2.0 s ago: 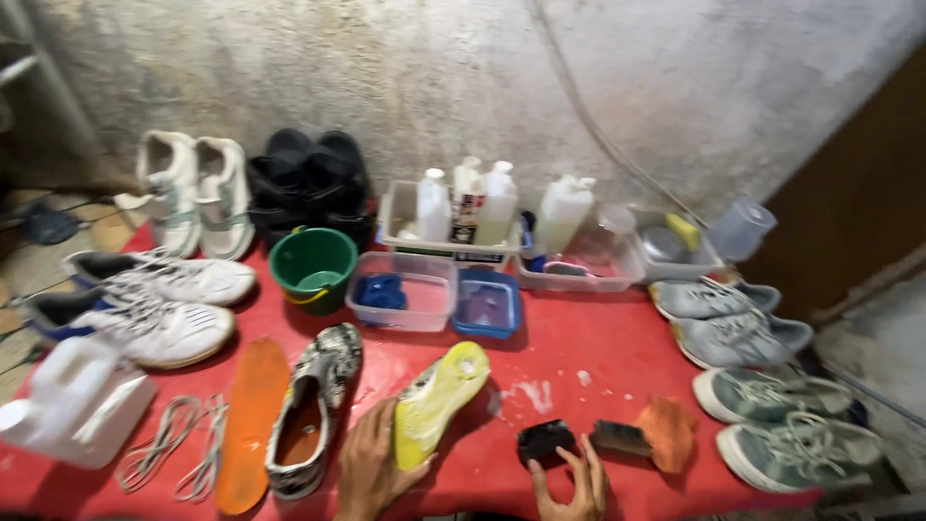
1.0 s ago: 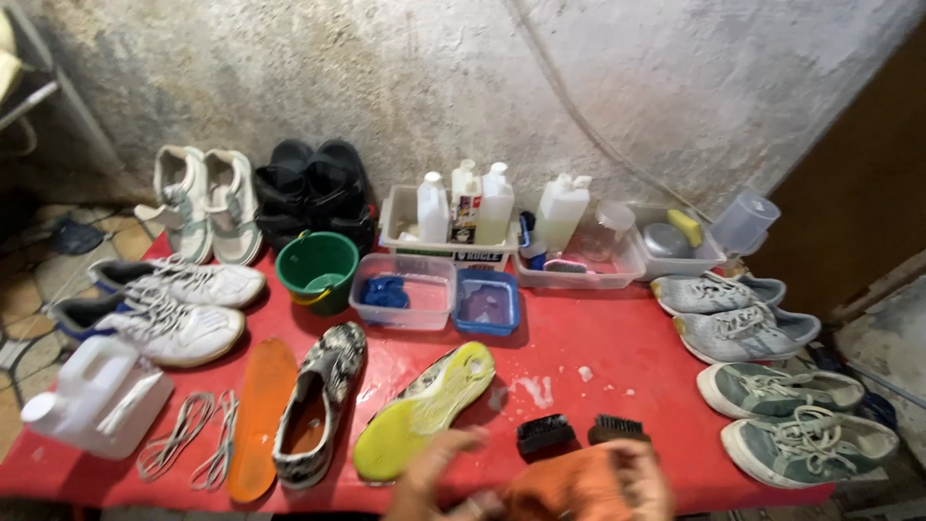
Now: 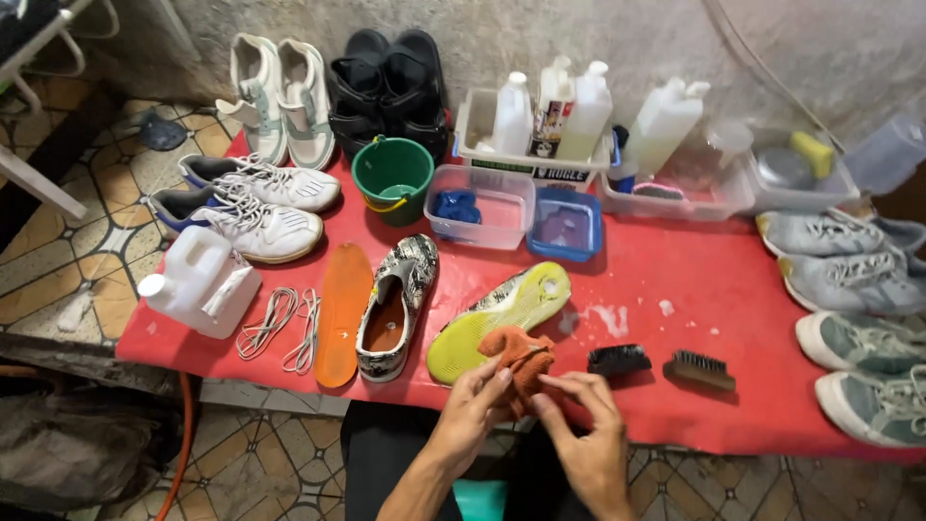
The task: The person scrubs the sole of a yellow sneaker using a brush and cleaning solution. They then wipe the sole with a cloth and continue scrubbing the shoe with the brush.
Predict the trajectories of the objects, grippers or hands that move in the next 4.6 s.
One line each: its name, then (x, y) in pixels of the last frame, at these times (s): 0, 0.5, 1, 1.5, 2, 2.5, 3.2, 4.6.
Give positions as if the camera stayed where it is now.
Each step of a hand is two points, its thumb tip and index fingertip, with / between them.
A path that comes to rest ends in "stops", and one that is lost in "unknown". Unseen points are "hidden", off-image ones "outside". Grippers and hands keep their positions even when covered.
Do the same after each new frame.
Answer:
orange cloth: (518, 365) (529, 402) (536, 391) (536, 403) (536, 403) (534, 407) (553, 360) (550, 394)
left hand: (514, 374)/(529, 354) (470, 364)/(483, 351) (483, 394)/(469, 327) (473, 389)/(468, 379) (462, 376)/(462, 381) (456, 379)/(444, 382) (471, 353)/(476, 322) (454, 351)/(459, 342)
right hand: (536, 400)/(542, 376) (601, 384)/(598, 383) (610, 398)/(614, 364) (598, 427)/(590, 410) (609, 413)/(616, 396) (617, 406)/(627, 420) (644, 380)/(644, 360) (638, 389)/(636, 367)

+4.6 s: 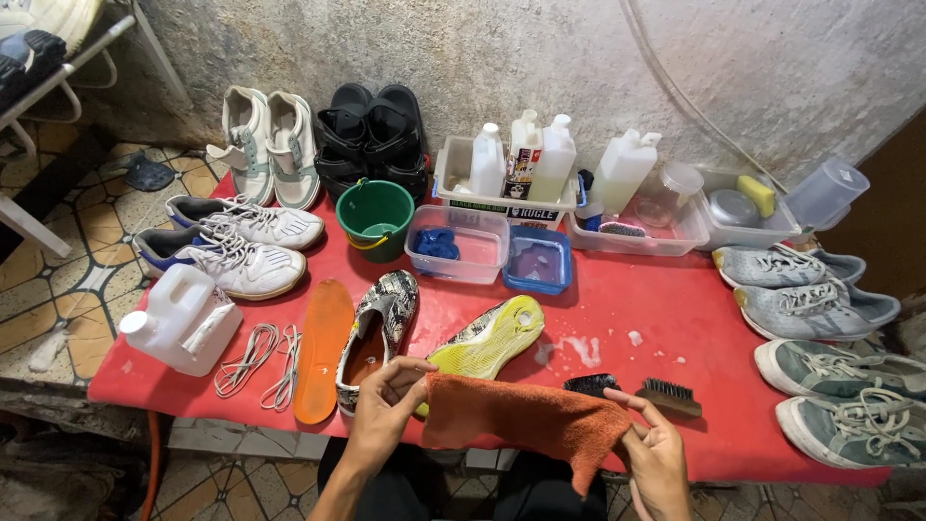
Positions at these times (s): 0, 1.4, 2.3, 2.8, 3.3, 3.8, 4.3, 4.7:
orange cloth: (524, 420) (522, 447) (517, 471) (547, 475) (542, 430) (514, 306) (500, 346) (475, 401)
patterned sneaker with yellow sole: (485, 343) (485, 343) (485, 343) (485, 343) (487, 344) (472, 349) (463, 341) (469, 341)
left hand: (431, 380)/(436, 372) (487, 416)/(482, 422) (513, 451)/(507, 435) (550, 466)/(538, 464) (459, 353)/(453, 347) (450, 349)/(449, 340) (438, 355)/(443, 330) (429, 354)/(437, 327)
right hand: (609, 414)/(607, 393) (562, 429)/(557, 433) (553, 470)/(545, 447) (506, 472)/(517, 453) (559, 416)/(556, 441) (497, 315)/(524, 278) (472, 371)/(484, 319) (452, 437)/(442, 375)

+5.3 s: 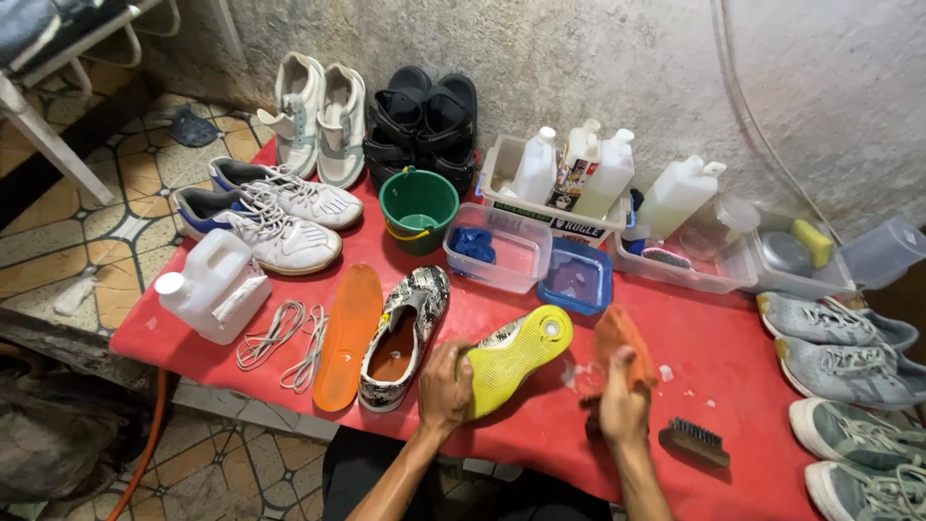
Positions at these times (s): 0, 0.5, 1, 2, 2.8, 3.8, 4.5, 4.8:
orange cloth: (622, 352) (512, 377) (505, 405) (557, 348) (602, 359) (553, 334) (526, 411) (510, 361)
right hand: (621, 345)/(591, 364) (496, 408)/(501, 345) (512, 463)/(490, 381) (558, 350)/(556, 331) (623, 344)/(617, 340) (546, 357)/(534, 304) (546, 382)/(516, 369) (524, 404)/(491, 350)

